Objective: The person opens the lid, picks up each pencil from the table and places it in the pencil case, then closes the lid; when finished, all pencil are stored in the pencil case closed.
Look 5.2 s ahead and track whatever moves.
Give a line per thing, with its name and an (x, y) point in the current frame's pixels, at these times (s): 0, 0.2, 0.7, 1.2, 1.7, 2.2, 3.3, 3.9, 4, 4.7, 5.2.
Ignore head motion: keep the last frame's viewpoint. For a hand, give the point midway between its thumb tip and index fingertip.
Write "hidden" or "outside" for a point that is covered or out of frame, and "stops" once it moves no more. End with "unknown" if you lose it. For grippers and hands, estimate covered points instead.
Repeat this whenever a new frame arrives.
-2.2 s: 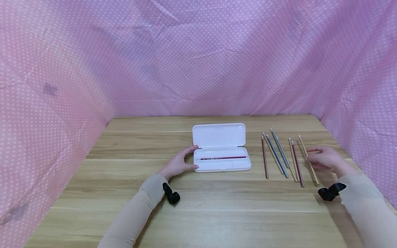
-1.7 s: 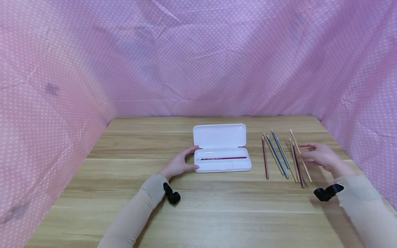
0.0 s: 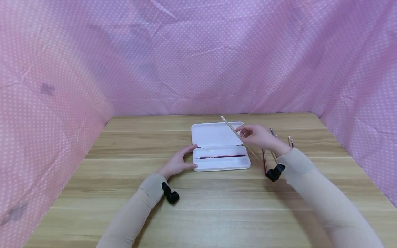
gold pencil: (240, 138) (233, 135) (222, 141) (220, 148) (221, 156) stops
right hand: (239, 136) (232, 135) (219, 140) (217, 149) (217, 154) (216, 154) (229, 150) (251, 152) (254, 152) (273, 152) (293, 150)

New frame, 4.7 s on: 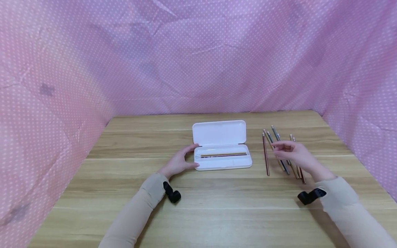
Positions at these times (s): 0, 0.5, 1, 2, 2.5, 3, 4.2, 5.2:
red pencil: (300, 163) (300, 163) (300, 163) (299, 160) (300, 161) hidden (303, 157) (279, 154)
right hand: (274, 150) (294, 148) (299, 150) (300, 155) (300, 155) unknown

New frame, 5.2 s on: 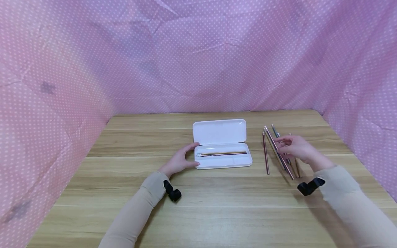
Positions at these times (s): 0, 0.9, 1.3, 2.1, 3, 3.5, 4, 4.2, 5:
red pencil: (279, 153) (251, 149) (233, 141) (223, 144) (220, 152) stops
right hand: (276, 147) (246, 144) (230, 138) (218, 144) (216, 150) (216, 149) (217, 150) (219, 149) (243, 145)

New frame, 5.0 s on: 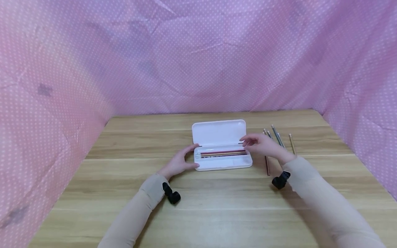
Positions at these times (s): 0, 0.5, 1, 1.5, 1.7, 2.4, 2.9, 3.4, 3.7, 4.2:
right hand: (242, 146) (266, 141) (285, 138) (294, 142) (295, 144) (291, 148) (292, 150) (292, 149) (293, 147) (288, 142)

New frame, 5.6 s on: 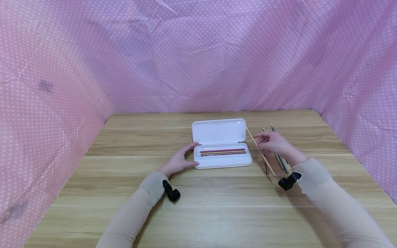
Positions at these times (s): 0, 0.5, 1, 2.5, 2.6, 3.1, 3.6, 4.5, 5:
gold pencil: (260, 150) (246, 148) (233, 139) (219, 150) stops
right hand: (255, 143) (241, 141) (227, 136) (214, 150) (214, 150) (215, 150) (216, 148) (228, 148) (240, 152)

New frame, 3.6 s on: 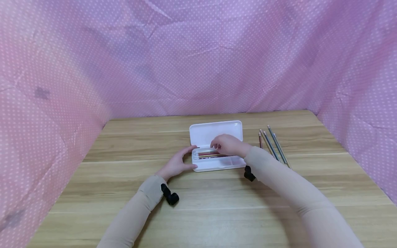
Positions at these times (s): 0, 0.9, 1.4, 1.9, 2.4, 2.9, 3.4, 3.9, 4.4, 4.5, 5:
gold pencil: (283, 155) (283, 155) (283, 155) (283, 155) (283, 155) (283, 155) (283, 155) (284, 155) (290, 157) stops
right hand: (213, 149) (224, 149) (236, 152) (250, 151) (272, 145) (283, 147) (284, 148) (283, 149) (287, 151) stops

